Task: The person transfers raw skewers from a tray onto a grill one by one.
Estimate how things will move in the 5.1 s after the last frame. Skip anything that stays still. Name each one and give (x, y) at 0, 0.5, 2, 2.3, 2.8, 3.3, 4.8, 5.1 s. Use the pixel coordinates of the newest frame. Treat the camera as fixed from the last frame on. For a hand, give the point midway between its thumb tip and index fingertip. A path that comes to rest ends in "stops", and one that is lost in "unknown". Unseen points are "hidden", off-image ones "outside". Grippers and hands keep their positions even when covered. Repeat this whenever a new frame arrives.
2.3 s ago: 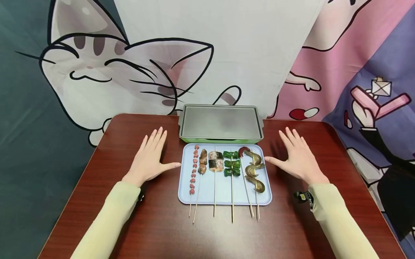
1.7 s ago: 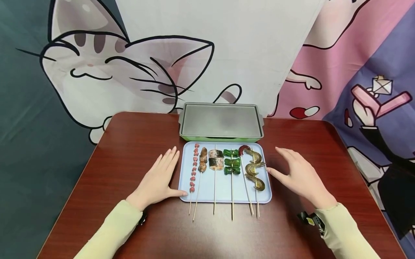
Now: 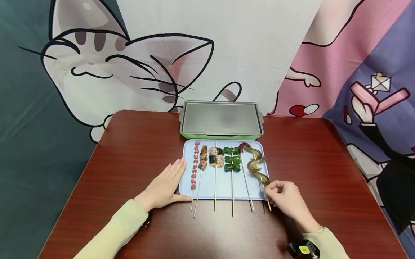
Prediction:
shrimp skewer: (255, 168) (267, 164) (248, 120) stops
right hand: (267, 193) (285, 189) (257, 138) (256, 139) (262, 129) (260, 153) (256, 185) (253, 185)

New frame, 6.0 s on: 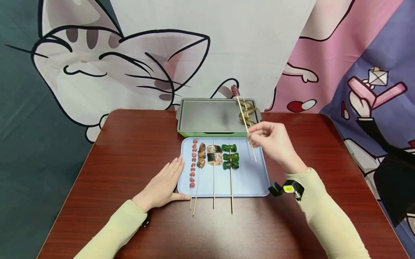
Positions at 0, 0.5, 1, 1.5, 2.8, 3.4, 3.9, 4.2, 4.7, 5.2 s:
red octopus tentacle skewer: (244, 122) (238, 123) (235, 126) (234, 127) (236, 124) stops
green pepper skewer: (230, 165) (230, 165) (230, 165) (230, 165) (230, 165) (234, 164) (228, 167) (226, 139) (225, 113) (223, 116)
right hand: (250, 135) (242, 129) (238, 135) (239, 130) (230, 183) (237, 183) (235, 189) (230, 163) (227, 130) (224, 130)

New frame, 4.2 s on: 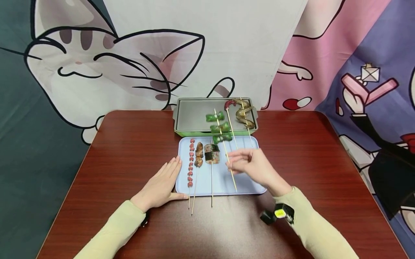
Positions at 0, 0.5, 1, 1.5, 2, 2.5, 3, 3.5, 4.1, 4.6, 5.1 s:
green pepper skewer: (222, 137) (221, 112) (220, 115) stops
right hand: (227, 161) (224, 129) (221, 129) (221, 126) (221, 130) (220, 158) (215, 174) (211, 183) (213, 182) (218, 181) (219, 184)

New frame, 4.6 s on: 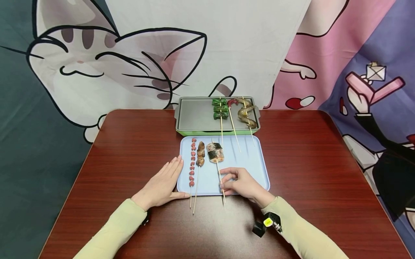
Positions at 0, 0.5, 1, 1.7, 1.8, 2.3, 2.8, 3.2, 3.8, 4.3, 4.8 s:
seaweed-wrapped fish skewer: (216, 158) (215, 160) (213, 158) (209, 152) (209, 149) (209, 125) (207, 112) stops
right hand: (219, 181) (220, 183) (219, 185) (219, 181) (218, 179) (214, 155) (207, 133) (206, 130) (205, 129) (205, 131) (202, 158)

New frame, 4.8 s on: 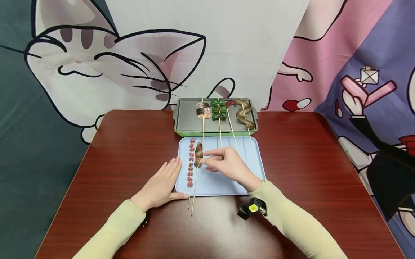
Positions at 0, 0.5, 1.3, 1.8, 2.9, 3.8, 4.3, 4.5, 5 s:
brown meat skewer: (198, 163) (198, 163) (199, 161) (202, 161) (195, 153) (196, 125) (198, 116) (195, 112) (194, 112)
right hand: (201, 159) (199, 182) (196, 180) (203, 184) (201, 181) (199, 152) (199, 141) (196, 136) (192, 128)

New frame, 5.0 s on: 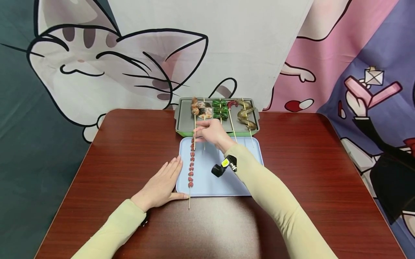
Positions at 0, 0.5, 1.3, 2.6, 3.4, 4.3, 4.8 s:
right hand: (193, 128) (192, 130) (197, 130) (194, 196) (189, 199) (195, 196) (194, 194)

